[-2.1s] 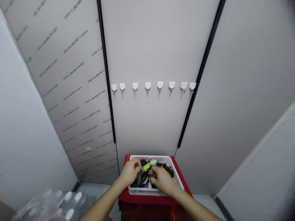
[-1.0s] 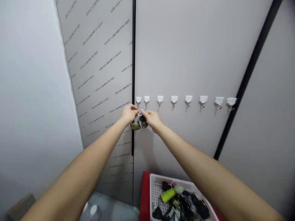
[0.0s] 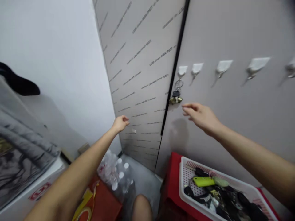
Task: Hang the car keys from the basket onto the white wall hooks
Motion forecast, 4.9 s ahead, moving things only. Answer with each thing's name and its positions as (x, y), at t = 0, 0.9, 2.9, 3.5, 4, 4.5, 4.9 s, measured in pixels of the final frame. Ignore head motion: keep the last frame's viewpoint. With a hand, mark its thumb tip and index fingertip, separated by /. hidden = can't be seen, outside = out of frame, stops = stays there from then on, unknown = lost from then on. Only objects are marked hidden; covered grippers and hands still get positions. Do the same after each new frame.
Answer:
clear plastic bag: (108, 167) hidden (146, 210) (131, 192) (105, 152) (110, 163) (117, 178)
right hand: (183, 109)/(180, 109) (174, 195)/(171, 197) (172, 207)/(165, 204) (155, 184)/(149, 180) (170, 180)/(164, 172) (220, 188)/(206, 172) (233, 193)/(222, 187)

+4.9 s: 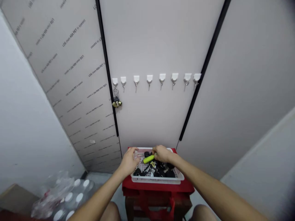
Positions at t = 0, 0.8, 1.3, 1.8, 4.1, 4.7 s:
lanyard keychain with green bow and neon tag: (149, 159) (147, 144) (141, 132) (140, 130) (125, 118) (124, 117)
left hand: (137, 158)/(139, 149) (149, 134)/(149, 133) (138, 124)/(140, 125) (138, 124)/(140, 124) (125, 100)/(125, 99) (148, 153)/(149, 148)
right hand: (157, 156)/(153, 156) (157, 132)/(152, 132) (147, 148)/(148, 134) (146, 137)/(141, 127) (131, 105)/(132, 105) (164, 155)/(162, 156)

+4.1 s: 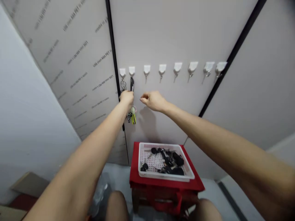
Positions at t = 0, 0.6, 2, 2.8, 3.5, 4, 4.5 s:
key bunch with silver clip: hidden hidden (158, 138) (145, 90) (145, 94) stops
black car fob with leather strap: (165, 158) (165, 158) (165, 158) (165, 158) (165, 158) (165, 158) (165, 151)
left hand: (133, 95)/(134, 93) (157, 150)/(158, 145) (161, 143)/(160, 136) (149, 94)/(149, 91) (146, 130)/(146, 127) (160, 160)/(166, 160) (161, 152)/(164, 147)
right hand: (141, 100)/(141, 100) (174, 154)/(172, 154) (160, 132)/(160, 132) (146, 78)/(146, 78) (158, 128)/(156, 128) (169, 165)/(166, 161) (162, 156)/(161, 159)

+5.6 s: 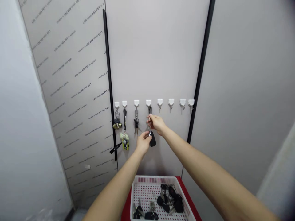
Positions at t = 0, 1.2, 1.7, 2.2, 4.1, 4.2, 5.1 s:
bunch of black-headed keys: (163, 202) (163, 202) (163, 202) (162, 201) (157, 112) (157, 114) (159, 115)
left hand: (152, 137)/(152, 132) (147, 143)/(147, 139) (151, 176)/(153, 171) (159, 208)/(161, 205) (158, 118)/(154, 114) (159, 120)/(155, 116) unknown
right hand: (150, 115)/(148, 119) (162, 173)/(158, 172) (174, 213)/(172, 207) (170, 208)/(166, 202) (163, 107)/(162, 111) (162, 109)/(161, 112) (183, 213)/(176, 203)

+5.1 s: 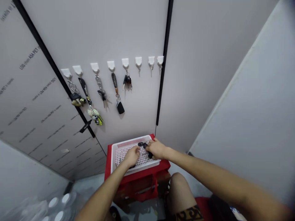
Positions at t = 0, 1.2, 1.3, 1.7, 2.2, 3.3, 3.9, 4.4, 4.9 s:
black car keys on ring: (150, 153) (146, 115) (143, 101) (138, 74) (139, 82) stops
black keys with rounded fob: (142, 145) (142, 145) (142, 145) (142, 145) (142, 145) (144, 147) (150, 109) (152, 78) (152, 81)
right hand: (153, 158)/(148, 153) (144, 107)/(142, 108) (143, 94)/(141, 95) (141, 66)/(138, 68) (144, 73)/(141, 73) (145, 142)/(142, 143) (148, 98)/(150, 98) unknown

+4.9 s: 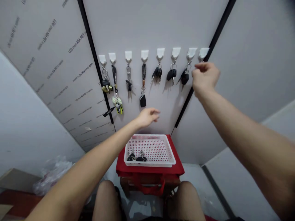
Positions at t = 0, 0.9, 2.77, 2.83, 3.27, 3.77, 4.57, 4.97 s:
black keys on large ring: (142, 158) (143, 152) (198, 73) stops
left hand: (159, 118)/(161, 114) (136, 147)/(139, 145) unknown
right hand: (196, 69)/(192, 69) (147, 147)/(145, 150) (192, 91)/(190, 92) (187, 95)/(185, 96) (160, 112)/(159, 109) (151, 97)/(164, 70) (142, 84)/(145, 81) (139, 81)/(139, 85)

